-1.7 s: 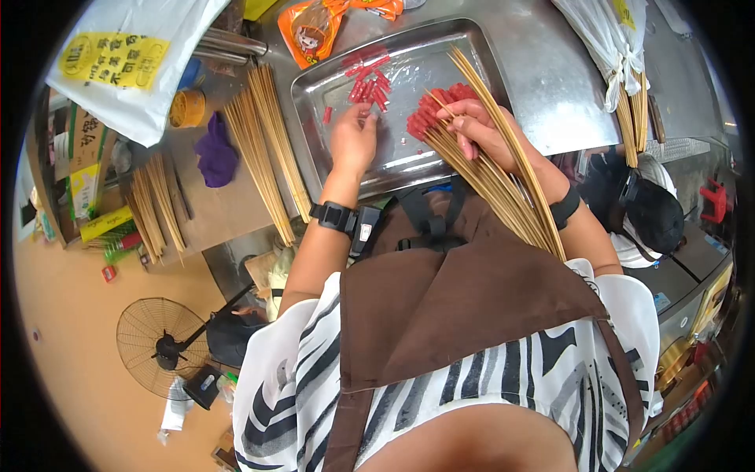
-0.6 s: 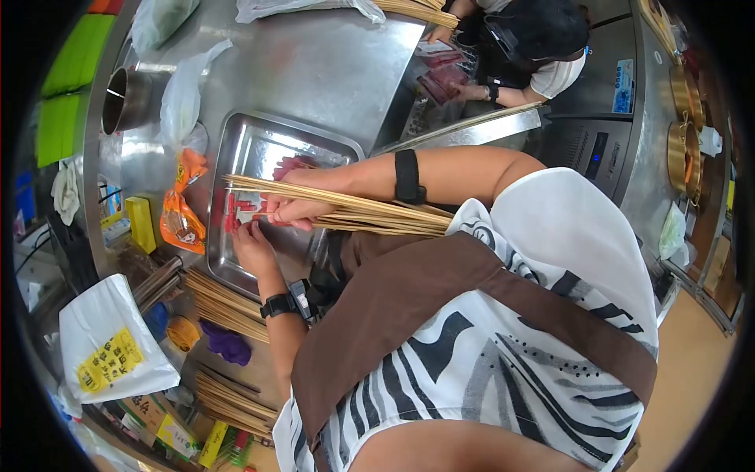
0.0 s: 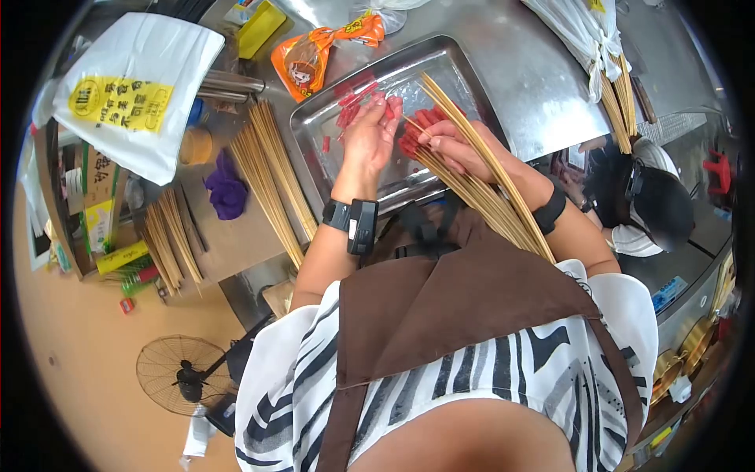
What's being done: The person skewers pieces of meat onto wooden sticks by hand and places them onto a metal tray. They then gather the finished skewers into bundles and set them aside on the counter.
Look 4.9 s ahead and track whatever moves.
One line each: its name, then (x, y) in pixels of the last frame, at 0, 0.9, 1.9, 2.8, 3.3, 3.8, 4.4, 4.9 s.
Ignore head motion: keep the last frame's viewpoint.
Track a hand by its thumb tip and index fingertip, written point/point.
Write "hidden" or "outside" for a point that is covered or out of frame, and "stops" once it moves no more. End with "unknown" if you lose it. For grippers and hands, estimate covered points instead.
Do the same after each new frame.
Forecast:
bundle of meat-tipped skewers: (474, 192) (468, 191) (482, 195) (475, 194) (467, 186) (450, 181) (460, 186) (464, 190)
bunch of bare wooden skewers: (492, 159) (487, 158) (493, 167) (483, 154) (495, 148) (484, 143) (485, 151) (481, 155)
left hand: (378, 100)/(381, 95) (382, 97)/(384, 89) (402, 109)/(399, 101) (408, 92)/(412, 86) (401, 102)/(401, 104) (353, 146)/(352, 134) (369, 110)/(369, 96) (374, 101)/(379, 91)
right hand: (433, 140)/(425, 144) (433, 142)/(425, 143) (437, 134)/(434, 145) (427, 139)/(412, 144) (431, 129)/(417, 132) (426, 132)/(421, 135) (423, 133)/(417, 138) (420, 140)/(410, 141)

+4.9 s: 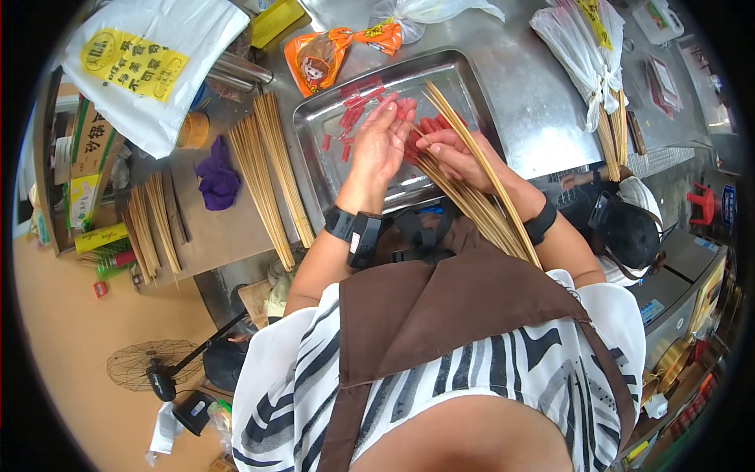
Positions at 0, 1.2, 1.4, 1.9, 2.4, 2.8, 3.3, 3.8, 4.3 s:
bundle of meat-tipped skewers: (470, 201) (471, 199) (470, 196) (485, 205) (479, 203) (492, 215) (486, 211) (470, 202) (464, 196)
small red meat piece: (400, 111) (407, 109) (416, 107) hidden hidden hidden hidden hidden hidden
left hand: (391, 106)/(396, 97) (400, 102)/(402, 92) (410, 101)/(414, 92) (426, 109)/(428, 97) (411, 117)/(411, 111) (417, 122)/(417, 114) (424, 107)/(429, 106) (402, 136)/(406, 136) (354, 142)/(353, 133)
right hand: (434, 148)/(422, 148) (437, 143)/(426, 146) (439, 139)/(428, 144) (439, 137)/(432, 144) (446, 140)/(441, 138) (443, 156)/(434, 170) (437, 153)/(433, 166) (438, 142)/(427, 155) (436, 148)/(429, 154)

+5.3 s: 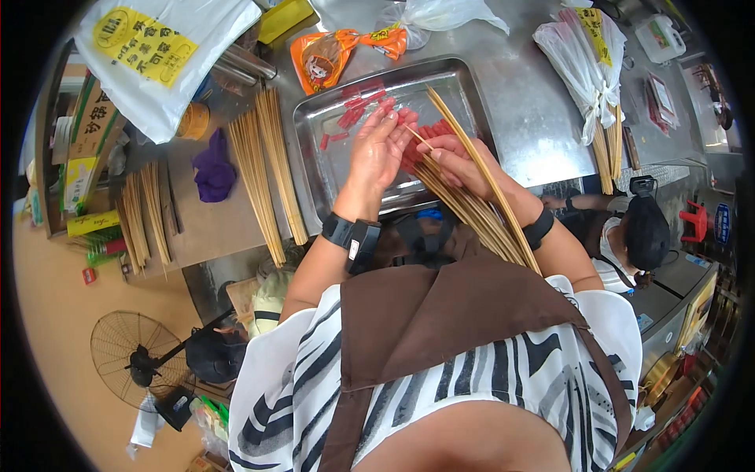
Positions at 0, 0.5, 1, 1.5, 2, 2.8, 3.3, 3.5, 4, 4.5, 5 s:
small red meat piece: (394, 113) (403, 111) (412, 117) (420, 131) hidden hidden hidden hidden hidden hidden hidden
small red meat piece: hidden hidden hidden hidden hidden hidden (377, 132) (390, 123) (396, 125) (407, 126) (406, 127)
left hand: (391, 114)/(393, 103) (407, 116)/(408, 104) (416, 121)/(417, 111) (412, 130)/(411, 120) (422, 113)/(427, 109) (358, 148)/(350, 145) (369, 127)/(373, 119) (380, 118)/(385, 110) (384, 122)/(388, 111) (400, 123)/(406, 114) (404, 129)/(410, 121)
right hand: (435, 152)/(422, 154) (438, 150)/(426, 152) (441, 147)/(431, 153) (444, 146)/(436, 135) (434, 160)/(421, 164) (438, 157)/(429, 162) (435, 158)/(427, 164) (433, 159)/(424, 166) (432, 159)/(423, 164) (433, 154)/(425, 161) (435, 153)/(426, 157)

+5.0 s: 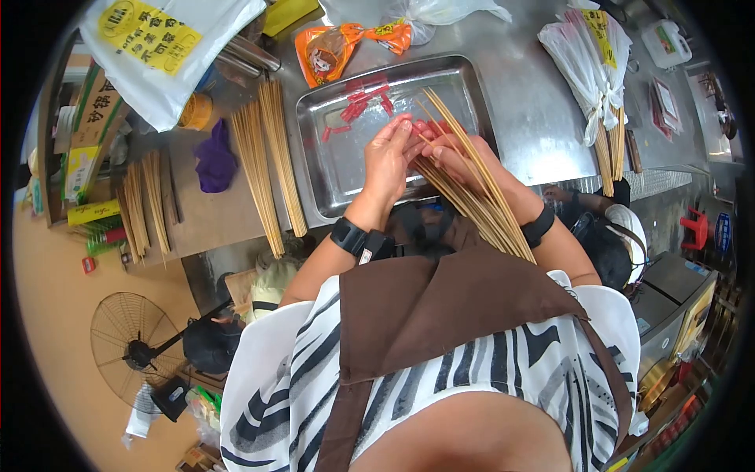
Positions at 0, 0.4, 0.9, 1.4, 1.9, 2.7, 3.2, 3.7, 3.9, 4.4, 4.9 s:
small red meat piece: hidden hidden hidden hidden (393, 126) (397, 110) (400, 109) (404, 108) (411, 111) (419, 127) hidden
left hand: (405, 123)/(412, 116) (404, 126)/(410, 121) (414, 109)/(417, 109) (380, 107)/(384, 109) (394, 110)/(391, 103) (389, 107)/(391, 94) (391, 105)/(395, 94) (403, 108)/(409, 100) (410, 112)/(416, 104) (412, 122)/(415, 118) (412, 98)/(418, 95)
right hand: (435, 147)/(426, 151) (439, 149)/(432, 143) (435, 159)/(423, 159) (435, 153)/(430, 156) (439, 149)/(430, 148) (436, 149)/(425, 148) (438, 148)/(425, 148) (439, 147)/(427, 143) (439, 146)/(428, 142) (445, 141)/(435, 136) (434, 157)/(421, 158)

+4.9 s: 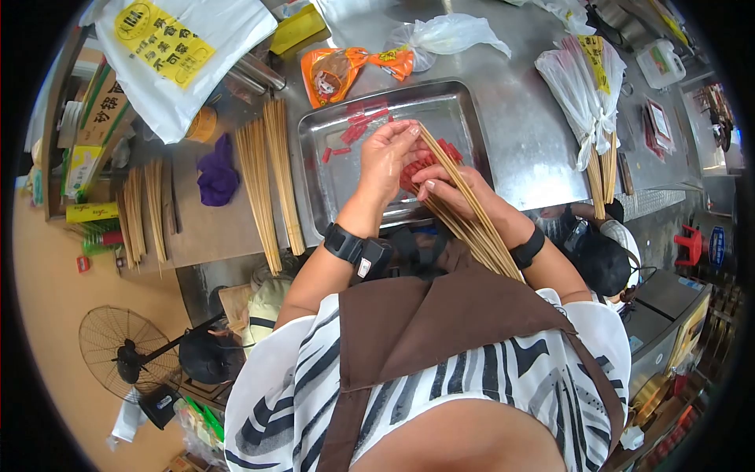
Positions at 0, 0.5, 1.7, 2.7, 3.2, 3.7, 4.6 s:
bundle of meat-tipped skewers: (458, 221) (457, 216) (451, 214) (451, 213) (452, 215) (449, 210) (445, 211)
bunch of bare wooden skewers: (473, 201) (486, 193) (471, 195) stops
small red meat piece: hidden hidden (386, 131) (399, 132) (409, 133) (409, 146) hidden
left hand: (412, 127)/(418, 123) (399, 134)/(406, 131) (376, 129)/(381, 121) (389, 128)/(392, 117) (405, 135)/(410, 126) (406, 142)/(408, 133) (373, 145)/(373, 138)
right hand: (431, 184)/(419, 184) (440, 164)/(425, 169) (425, 170)/(415, 172) (429, 168)/(419, 174) (431, 167)/(421, 171) (433, 160)/(423, 162) (426, 175)/(418, 181)

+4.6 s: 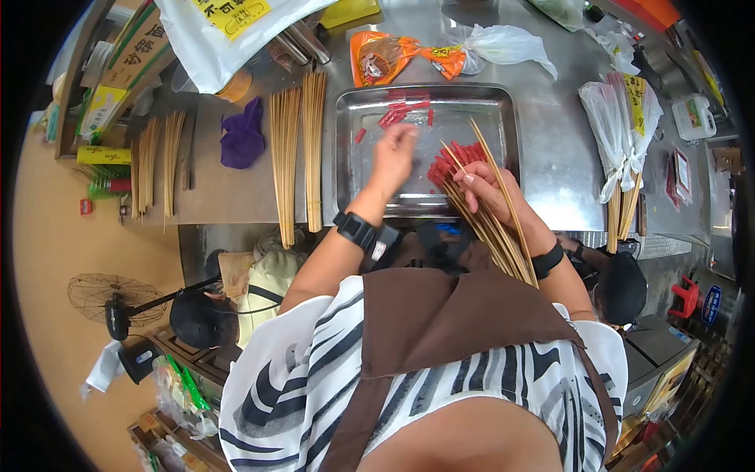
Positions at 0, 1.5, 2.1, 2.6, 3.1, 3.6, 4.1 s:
bundle of meat-tipped skewers: (478, 216) (485, 218) (502, 232) (511, 242) (503, 238) (506, 237) (484, 219)
bunch of bare wooden skewers: (507, 201) (507, 200) (508, 208) (509, 215) (500, 216) (496, 211) (490, 208)
small red meat piece: hidden (444, 136) (454, 148) hidden hidden hidden hidden
left hand: (414, 137)/(415, 130) (439, 129)/(444, 121) (446, 143)/(450, 132) (450, 148)/(452, 140) (467, 128)/(467, 118) (463, 135)/(461, 111) (408, 126)/(407, 115)
right hand: (467, 177)/(457, 181) (469, 171)/(458, 177) (464, 166)/(456, 156) (480, 177)/(472, 174) (469, 180)/(458, 184) (482, 165)/(464, 173) (475, 171)/(460, 173)

